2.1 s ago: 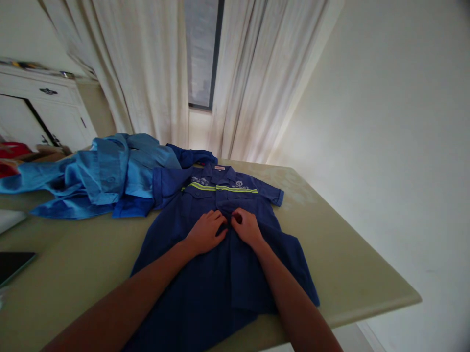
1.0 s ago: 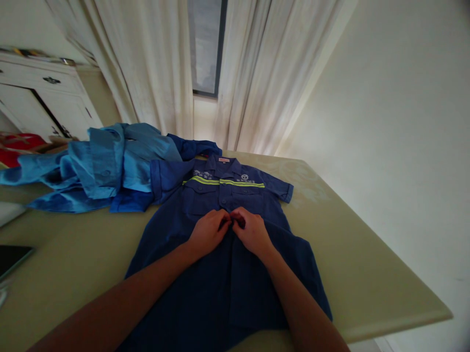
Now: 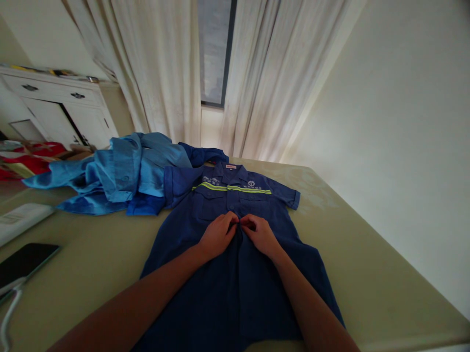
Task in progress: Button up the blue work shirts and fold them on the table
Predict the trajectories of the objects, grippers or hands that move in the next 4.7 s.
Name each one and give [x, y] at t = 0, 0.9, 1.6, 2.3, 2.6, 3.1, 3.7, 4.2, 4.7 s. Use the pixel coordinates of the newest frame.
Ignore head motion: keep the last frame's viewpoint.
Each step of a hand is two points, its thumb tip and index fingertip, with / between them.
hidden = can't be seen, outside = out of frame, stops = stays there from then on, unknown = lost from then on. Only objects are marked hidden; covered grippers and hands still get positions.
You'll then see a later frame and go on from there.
left hand: [235, 226]/[238, 225] [235, 226]/[237, 225] [233, 227]/[237, 225] [237, 224]/[235, 218] stops

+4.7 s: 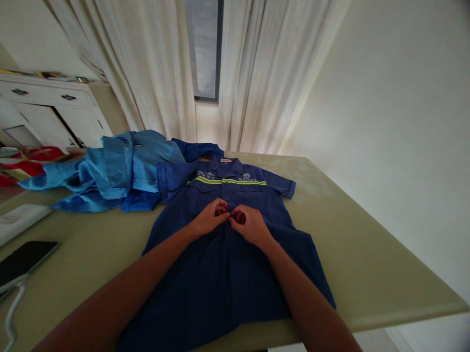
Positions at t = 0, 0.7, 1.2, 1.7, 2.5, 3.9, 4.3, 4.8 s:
dark blue work shirt with a yellow stripe: [228, 226] [227, 225] [226, 223] [227, 209] stops
left hand: [231, 215]/[228, 209] [232, 215]/[226, 210] [226, 212]/[224, 197] [222, 194]/[226, 187] [231, 240]/[236, 233] [238, 231]/[241, 231] stops
right hand: [232, 220]/[233, 218] [230, 224]/[234, 224] [230, 218]/[236, 224] [222, 236]/[229, 218] [241, 220]/[237, 218] [243, 234]/[234, 222] [239, 233]/[234, 216] [253, 228]/[243, 218]

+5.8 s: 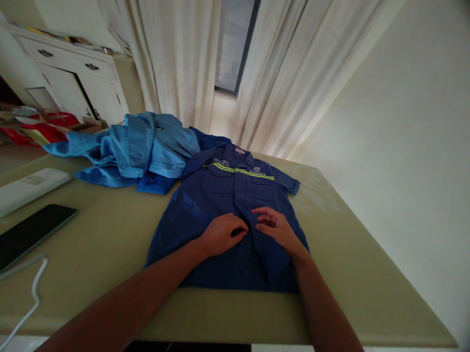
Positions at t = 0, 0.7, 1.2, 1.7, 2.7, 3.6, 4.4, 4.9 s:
dark blue work shirt with a yellow stripe: [236, 203] [236, 205] [235, 205] [235, 205] [235, 202] [235, 203] [241, 229] [249, 247]
left hand: [244, 233]/[248, 232] [244, 232]/[247, 232] [242, 232]/[244, 231] [241, 229]/[243, 227] [242, 225]/[241, 220] [240, 222]/[239, 215] [226, 268]/[227, 237] [194, 209]/[177, 192]
right hand: [256, 227]/[252, 213] [250, 232]/[246, 219] [249, 233]/[243, 224] [247, 230]/[245, 219] [246, 226]/[243, 218] [242, 229]/[241, 223] [252, 274]/[250, 245] [268, 302]/[266, 266]

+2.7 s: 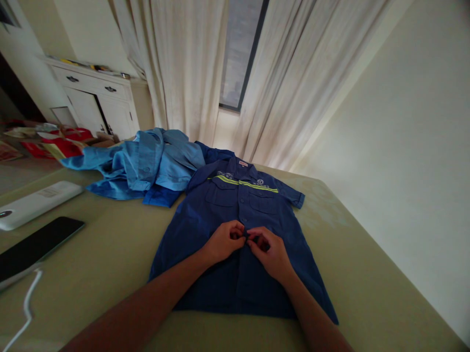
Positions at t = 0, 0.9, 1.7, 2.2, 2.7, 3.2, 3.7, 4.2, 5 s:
dark blue work shirt with a yellow stripe: [239, 216] [239, 217] [245, 244] [254, 265] [253, 256] [248, 247] [251, 246] [254, 270] [247, 270]
left hand: [246, 241]/[245, 235] [244, 238]/[243, 229] [230, 289]/[231, 254] [198, 222]/[182, 205] [184, 192]/[178, 180] [235, 181]/[234, 175] [238, 183]/[239, 179] [220, 210]/[228, 208] [185, 196]/[175, 188]
right hand: [250, 242]/[247, 233] [247, 245]/[246, 238] [258, 296]/[255, 263] [277, 331]/[273, 287] [269, 231]/[269, 230] [263, 191]/[266, 181] [277, 195]/[274, 190] [266, 221]/[266, 212] [224, 218]/[232, 202]

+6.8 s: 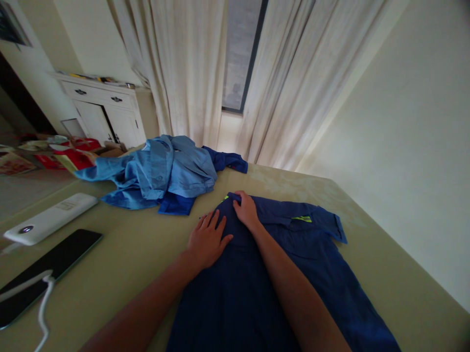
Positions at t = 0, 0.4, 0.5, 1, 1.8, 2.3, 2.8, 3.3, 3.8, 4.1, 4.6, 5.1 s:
dark blue work shirt with a yellow stripe: [264, 272] [266, 270] [267, 270] [266, 267] [269, 275] [267, 278] [265, 284] [268, 284] [268, 284] [267, 283] [268, 287] [265, 287]
left hand: [232, 235]/[227, 218] [234, 236]/[228, 217] [235, 236]/[229, 218] [240, 245]/[238, 222] [242, 233]/[240, 212] [311, 225]/[304, 209] [310, 225]/[306, 217] [303, 211]/[300, 216] [297, 211]/[294, 216] [293, 208]/[292, 211] [303, 209]/[300, 211] [300, 203]/[295, 208]
right hand: [235, 201]/[234, 194] [231, 195]/[231, 188] [231, 195]/[233, 188] [235, 185]/[231, 180] [332, 222]/[348, 223] [326, 225]/[345, 224] [335, 224]/[350, 219] [324, 234]/[329, 211] [309, 246]/[307, 244] [305, 241]/[306, 241] [320, 231]/[317, 229] [316, 231]/[317, 227]

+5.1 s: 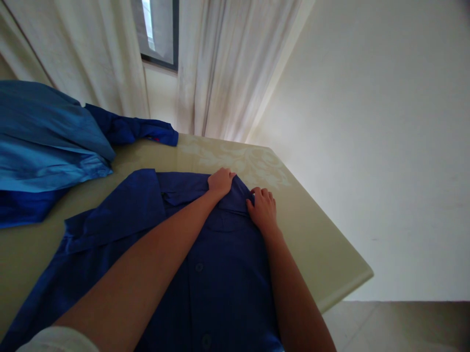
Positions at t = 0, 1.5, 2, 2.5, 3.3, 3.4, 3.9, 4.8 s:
dark blue work shirt with a yellow stripe: [195, 268] [194, 265] [193, 265] [192, 266] [192, 266] [193, 265] [192, 263] [185, 264]
left hand: [235, 172]/[231, 178] [244, 185]/[239, 176] [230, 176]/[232, 174] [225, 176]/[230, 174] [227, 177]/[229, 174] [228, 177]/[233, 174] [228, 187]/[237, 185] [91, 235]/[108, 216]
right hand: [247, 198]/[249, 193] [267, 188]/[264, 187] [252, 196]/[245, 192] [238, 204]/[232, 198] [236, 197]/[237, 187] [235, 199]/[240, 187] [235, 199]/[247, 188] [230, 224]/[231, 206]

